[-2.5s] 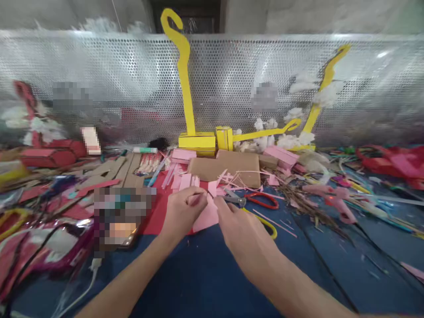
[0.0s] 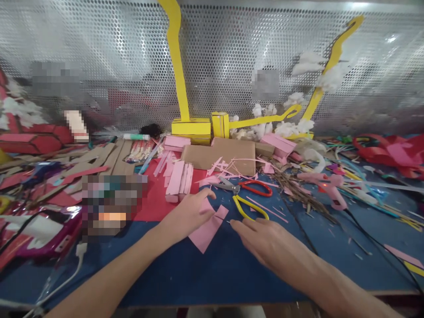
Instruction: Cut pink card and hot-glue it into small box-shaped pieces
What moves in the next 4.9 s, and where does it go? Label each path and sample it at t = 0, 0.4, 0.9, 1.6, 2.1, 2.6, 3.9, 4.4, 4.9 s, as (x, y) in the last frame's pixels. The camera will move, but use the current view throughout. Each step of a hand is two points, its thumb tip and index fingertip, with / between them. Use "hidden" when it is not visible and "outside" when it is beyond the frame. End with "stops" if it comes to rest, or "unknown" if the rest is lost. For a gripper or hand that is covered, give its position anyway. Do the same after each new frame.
pink card sheet: (207, 231) (206, 233) (206, 233) (207, 233) (210, 217) (217, 219) (212, 186) stops
slim metal craft knife: (225, 221) (226, 223) (225, 224) (237, 230) (248, 188) (252, 179) (251, 183) (245, 187) (248, 187)
left hand: (210, 210)/(217, 201) (211, 212)/(217, 202) (213, 211)/(217, 201) (214, 212)/(216, 200) (216, 197)/(215, 185) (216, 194)/(212, 185) (224, 189)/(223, 198) (226, 191)/(221, 203) (224, 191)/(220, 199)
right hand: (248, 236)/(235, 237) (250, 242)/(235, 239) (250, 238)/(237, 243) (255, 245)/(249, 250) (231, 193)/(233, 197) (238, 184)/(243, 192) (238, 189)/(241, 196) (234, 192)/(236, 200) (234, 189)/(235, 195)

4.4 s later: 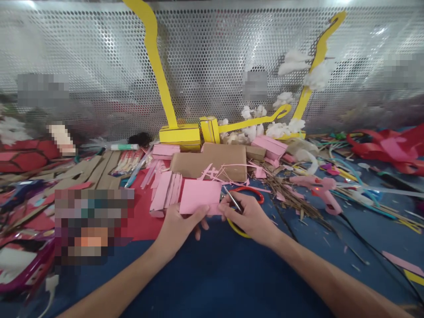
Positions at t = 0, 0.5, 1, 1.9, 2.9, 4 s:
pink card sheet: (200, 196) (200, 195) (189, 190) (204, 218) stops
small pink card strip: hidden hidden (232, 185) hidden (249, 168) (233, 192)
pink-covered cardboard box: (166, 193) (166, 193) (166, 193) (170, 186) (208, 217) (199, 219)
slim metal craft knife: (232, 199) (235, 198) (253, 187) (234, 198) (257, 218) (255, 235)
left hand: (211, 205)/(207, 217) (210, 205)/(208, 212) (202, 205)/(200, 208) (178, 187)/(167, 168) (219, 230)/(212, 190) (199, 205)/(203, 191)
right hand: (220, 205)/(224, 212) (220, 202)/(222, 207) (234, 190)/(237, 193) (219, 206)/(223, 202) (260, 177)/(259, 175) (244, 205)/(243, 200)

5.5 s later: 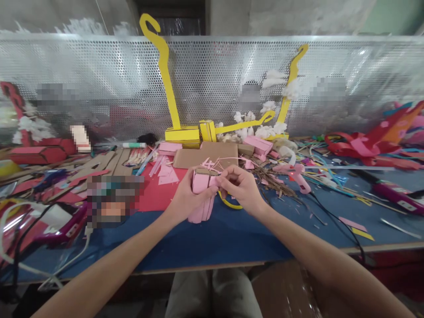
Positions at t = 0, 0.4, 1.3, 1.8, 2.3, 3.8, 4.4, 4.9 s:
small pink card strip: (215, 181) (216, 181) (211, 182) (214, 201) (216, 219) (199, 179) (192, 167) (193, 170)
pink-covered cardboard box: (202, 194) (202, 195) (199, 201) (180, 188) (170, 195) (158, 197) stops
red and yellow handled scissors: (230, 201) (230, 201) (230, 201) (230, 201) (230, 201) (220, 166) (204, 163) (204, 172)
left hand: (216, 186)/(208, 171) (212, 182)/(209, 172) (208, 181)/(207, 177) (187, 167)/(184, 165) (185, 179)/(182, 169) (205, 181)/(201, 177) (193, 167)/(193, 173) (196, 172)/(196, 177)
right hand: (217, 178)/(223, 180) (217, 178)/(224, 181) (216, 181)/(220, 185) (221, 202)/(224, 206) (250, 184)/(237, 182) (239, 184)/(240, 182) (224, 187)/(229, 180) (221, 191)/(226, 184)

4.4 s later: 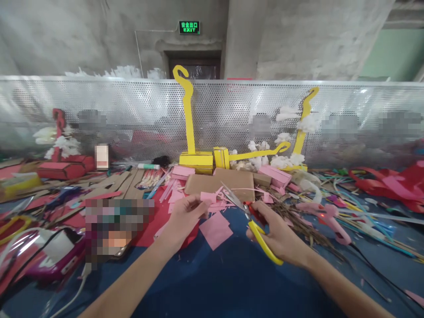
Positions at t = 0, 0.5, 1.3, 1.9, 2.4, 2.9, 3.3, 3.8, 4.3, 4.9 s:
small pink card strip: (208, 198) (209, 202) (216, 206) (212, 200) (211, 196) (212, 195) (212, 195) (211, 195) (208, 196) (232, 222)
red and yellow handled scissors: (252, 222) (248, 226) (246, 231) (241, 235) (239, 235) (239, 232) (239, 232) (237, 230) (241, 220) (251, 240)
left hand: (211, 201)/(210, 207) (214, 206)/(213, 212) (216, 212)/(215, 216) (217, 206)/(214, 216) (215, 203)/(213, 215) (214, 202)/(213, 213) (212, 201)/(211, 212) (211, 201)/(211, 213) (211, 201)/(211, 213) (235, 228)/(235, 240)
right hand: (245, 228)/(250, 219) (241, 233)/(246, 223) (240, 239)/(253, 238) (233, 243)/(241, 242) (235, 241)/(235, 241) (234, 241)/(236, 242) (233, 242)/(234, 241) (230, 246)/(234, 243) (240, 231)/(247, 228) (235, 226)/(237, 231)

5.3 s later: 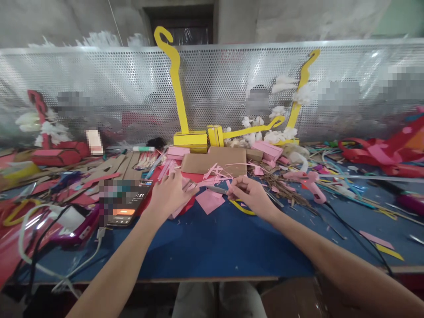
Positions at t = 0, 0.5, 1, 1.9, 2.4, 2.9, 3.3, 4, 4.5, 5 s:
small pink card strip: (229, 190) (221, 191) (226, 189) (227, 189) (229, 190) (228, 188) (228, 187) hidden hidden (209, 178)
pink-covered cardboard box: (180, 198) (197, 199) (215, 202) (214, 205) (214, 208) (214, 207) (213, 207) (180, 195) (172, 188) (172, 188)
red and yellow handled scissors: (238, 201) (238, 201) (238, 201) (238, 201) (238, 201) (238, 201) (238, 201) (238, 201) (240, 198) (245, 177)
left hand: (199, 188)/(187, 177) (214, 190)/(203, 175) (230, 196)/(223, 178) (220, 186)/(221, 179) (222, 188)/(223, 180) (223, 190)/(222, 181) (224, 190)/(221, 180) (196, 178)/(197, 170) (217, 197)/(221, 197) (211, 176)/(212, 186)
right hand: (229, 186)/(232, 191) (226, 191)/(227, 194) (232, 188)/(232, 190) (234, 188)/(234, 186) (235, 188)/(237, 187) (235, 188)/(236, 186) (236, 187)/(237, 184) (243, 179)/(241, 177) (252, 199)/(243, 194) (240, 184)/(245, 179)

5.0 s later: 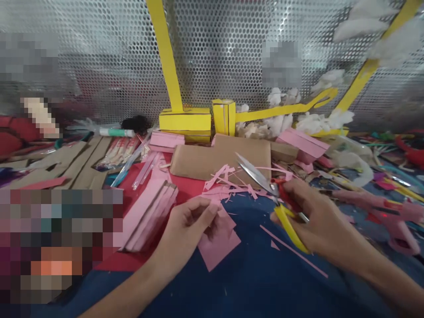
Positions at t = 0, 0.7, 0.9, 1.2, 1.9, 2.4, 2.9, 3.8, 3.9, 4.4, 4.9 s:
small pink card strip: (215, 205) (215, 213) (216, 215) (215, 214) (226, 216) (241, 239) (244, 234) (265, 223) (267, 227) (267, 232) (270, 238)
pink-covered cardboard box: (147, 215) (147, 215) (147, 215) (147, 215) (147, 215) (147, 215) (147, 215) (240, 240) (242, 241) (244, 246) (242, 247)
red and yellow handled scissors: (278, 200) (260, 235) (259, 235) (259, 233) (258, 220) (261, 207) stops
left hand: (220, 205)/(220, 221) (223, 221)/(229, 226) (222, 222)/(229, 226) (222, 219)/(230, 225) (224, 219)/(223, 215) (232, 247)/(243, 230) (184, 199)/(169, 170) (259, 234)/(244, 198) (262, 237)/(245, 202) (253, 227)/(247, 206) (250, 229)/(246, 209)
right hand: (270, 214)/(278, 205) (254, 251)/(255, 218) (251, 253)/(254, 219) (251, 253)/(260, 231) (263, 227)/(255, 222) (247, 243)/(244, 245) (252, 233)/(257, 242) (277, 231)/(278, 240) (278, 231)/(280, 242) (278, 232)/(282, 247) (279, 243)/(283, 254)

